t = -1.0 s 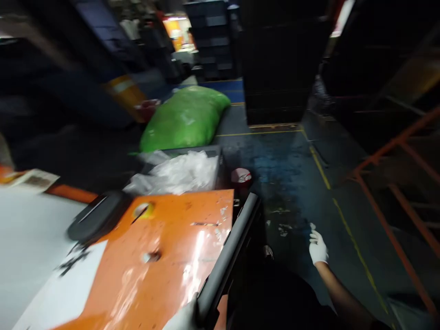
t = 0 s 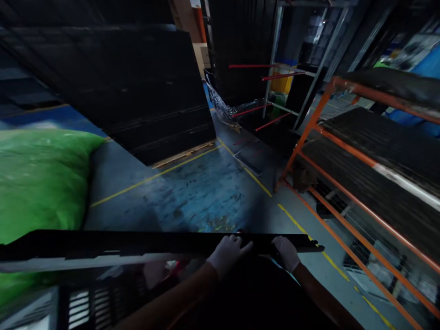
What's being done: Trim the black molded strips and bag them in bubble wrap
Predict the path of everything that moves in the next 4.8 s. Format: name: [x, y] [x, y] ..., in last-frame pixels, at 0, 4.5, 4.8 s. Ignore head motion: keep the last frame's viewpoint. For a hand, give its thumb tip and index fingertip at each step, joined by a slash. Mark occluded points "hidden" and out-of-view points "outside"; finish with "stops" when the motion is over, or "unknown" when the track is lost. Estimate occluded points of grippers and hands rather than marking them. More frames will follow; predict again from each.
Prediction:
left hand: [237, 256]/[252, 245] outside unknown

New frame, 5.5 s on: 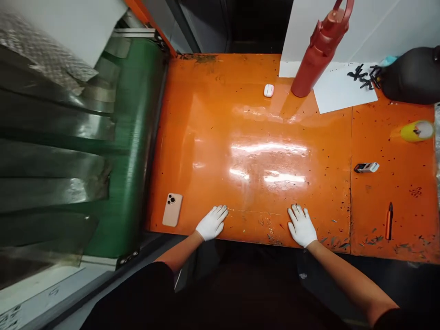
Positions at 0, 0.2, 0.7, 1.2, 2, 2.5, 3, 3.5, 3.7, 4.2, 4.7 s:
left hand: [221, 222]/[227, 212] [220, 223]/[226, 212] [226, 218]/[229, 205] [242, 185]/[241, 172] [250, 143]/[247, 132] stops
right hand: [289, 221]/[287, 209] [292, 222]/[289, 211] [283, 220]/[286, 206] [245, 192]/[248, 178] [254, 146]/[260, 137] [254, 146]/[258, 138] stops

